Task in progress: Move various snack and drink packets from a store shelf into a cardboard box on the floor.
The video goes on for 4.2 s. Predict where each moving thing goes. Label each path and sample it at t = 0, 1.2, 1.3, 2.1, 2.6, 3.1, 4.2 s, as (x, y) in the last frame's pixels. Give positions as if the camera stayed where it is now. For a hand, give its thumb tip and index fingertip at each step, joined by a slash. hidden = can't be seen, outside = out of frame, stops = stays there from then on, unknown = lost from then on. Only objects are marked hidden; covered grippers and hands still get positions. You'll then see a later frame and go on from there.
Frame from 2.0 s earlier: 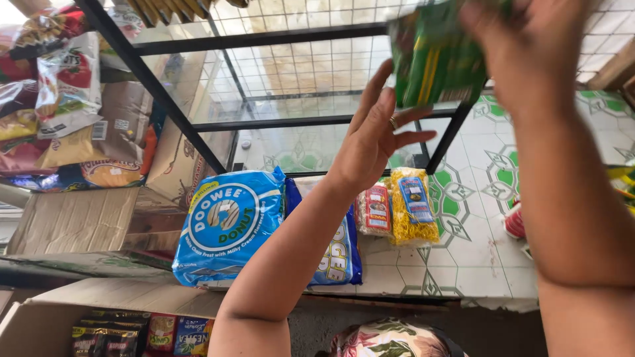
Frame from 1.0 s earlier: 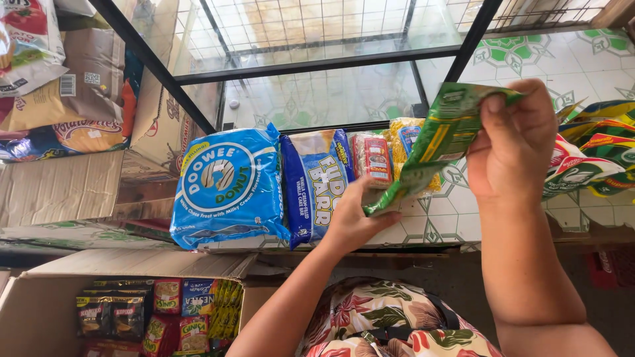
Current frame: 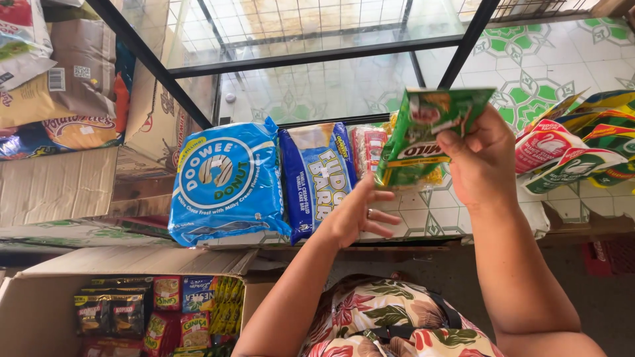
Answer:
green Milo sachet strip: (429, 134) (354, 356) outside outside outside outside (119, 338)
left hand: (367, 174)/(386, 177) (323, 316)/(331, 300) (304, 342)/(311, 322) outside (140, 349)/(147, 331) (106, 322)/(114, 299) (144, 319)/(150, 299)
right hand: (441, 132)/(452, 113) (357, 303)/(358, 287) (336, 324)/(336, 305) outside (151, 332)/(158, 320) (109, 324)/(111, 305) (134, 307)/(150, 285)

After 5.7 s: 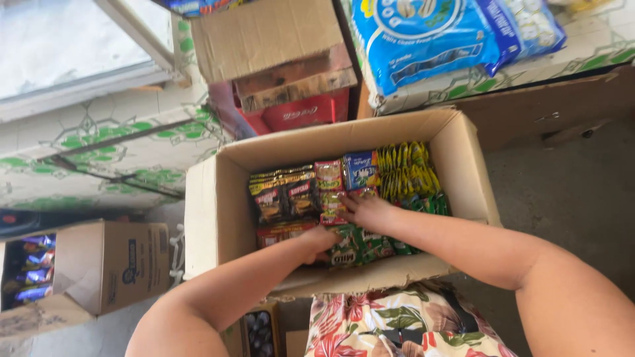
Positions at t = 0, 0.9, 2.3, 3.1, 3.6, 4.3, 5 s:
left hand: (342, 238)/(339, 236) (527, 196)/(522, 182) outside outside outside outside outside
right hand: (357, 218)/(339, 209) (538, 188)/(523, 171) outside outside outside outside outside

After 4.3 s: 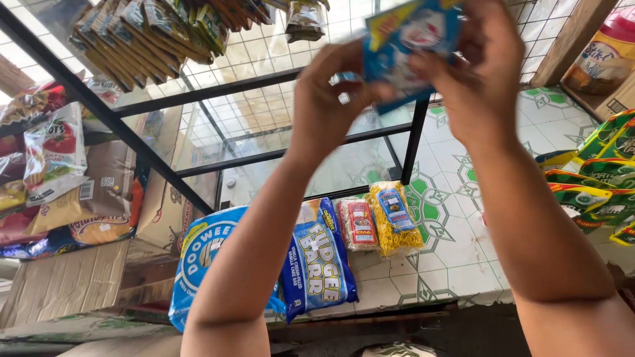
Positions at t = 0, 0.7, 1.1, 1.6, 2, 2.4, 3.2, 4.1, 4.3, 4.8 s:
blue Bear Brand milk sachet strip: (412, 52) (399, 244) (407, 272) (503, 261) (479, 293) (466, 299) outside outside outside outside
left hand: (389, 92)/(372, 43) (384, 250)/(384, 216) (400, 263)/(386, 243) (443, 301)/(433, 284) (424, 287)/(427, 266) (428, 286)/(435, 271) outside outside outside outside
right hand: (409, 60)/(449, 7) (418, 233)/(440, 193) (405, 274)/(410, 248) (542, 255)/(520, 229) (520, 269)/(496, 248) (483, 284)/(462, 252) outside/(430, 320) outside outside outside

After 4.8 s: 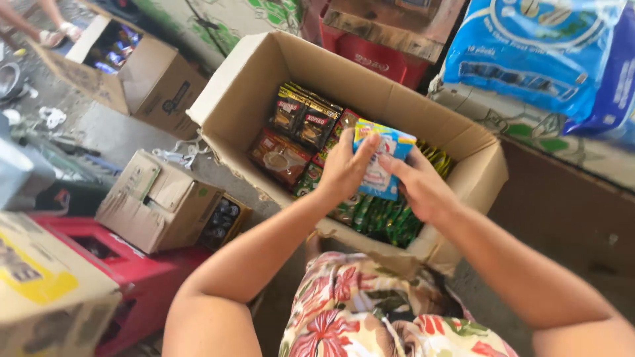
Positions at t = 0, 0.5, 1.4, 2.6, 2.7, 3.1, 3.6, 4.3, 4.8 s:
blue Bear Brand milk sachet strip: (381, 159) (297, 152) (286, 156) (276, 146) stops
left hand: (374, 136)/(362, 137) (310, 135)/(308, 119) (301, 145)/(303, 146) (339, 178)/(360, 149) (366, 209)/(389, 182) (486, 262)/(502, 235) (566, 247)/(589, 238) outside outside
right hand: (386, 158)/(382, 142) (305, 150)/(304, 152) (289, 169)/(292, 165) (370, 202)/(371, 177) (401, 228)/(404, 200) (515, 351)/(519, 318) (599, 275)/(590, 245) outside outside

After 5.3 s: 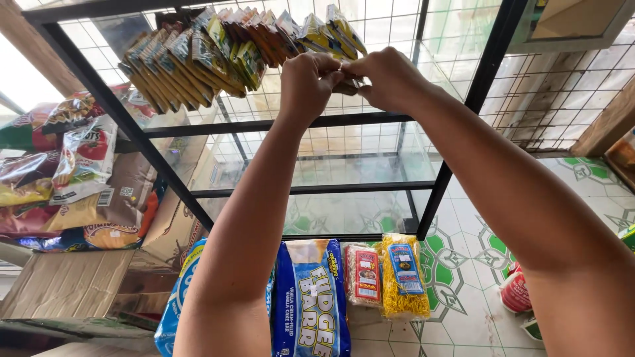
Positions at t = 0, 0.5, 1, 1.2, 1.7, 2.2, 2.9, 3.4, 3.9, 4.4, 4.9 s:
yellow and maroon oyster sauce sachet strip: (346, 79) (349, 104) (384, 330) outside outside outside outside outside outside outside outside
left hand: (339, 73)/(342, 65) (311, 84)/(318, 86) (369, 341)/(378, 321) (364, 338)/(374, 323) outside (359, 345)/(399, 332) outside outside outside outside outside
right hand: (362, 92)/(342, 74) (395, 86)/(395, 66) (411, 274)/(412, 260) (446, 354)/(422, 353) (474, 347)/(467, 324) outside outside outside outside outside outside

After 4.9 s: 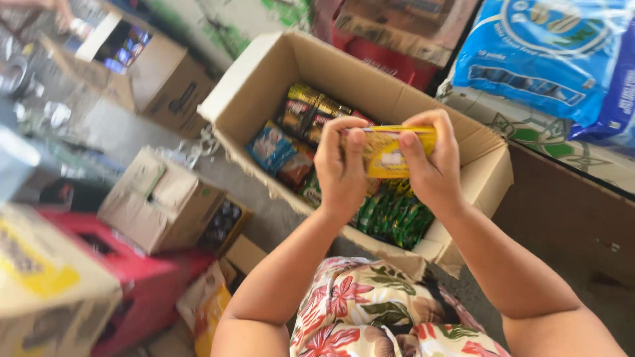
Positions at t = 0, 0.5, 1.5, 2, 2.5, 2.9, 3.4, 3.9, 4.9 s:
yellow and maroon oyster sauce sachet strip: (390, 152) (342, 95) (303, 171) (302, 171) (293, 152) (293, 152) hidden hidden hidden
left hand: (359, 131)/(361, 128) (320, 73)/(325, 77) (295, 162)/(308, 157) (304, 161)/(307, 154) (426, 200)/(441, 194) (531, 312)/(567, 290) outside outside outside
right hand: (406, 133)/(413, 127) (358, 96)/(366, 89) (307, 164)/(312, 149) (318, 178)/(317, 166) (421, 221)/(413, 210) (544, 320)/(533, 296) outside/(634, 166) outside outside

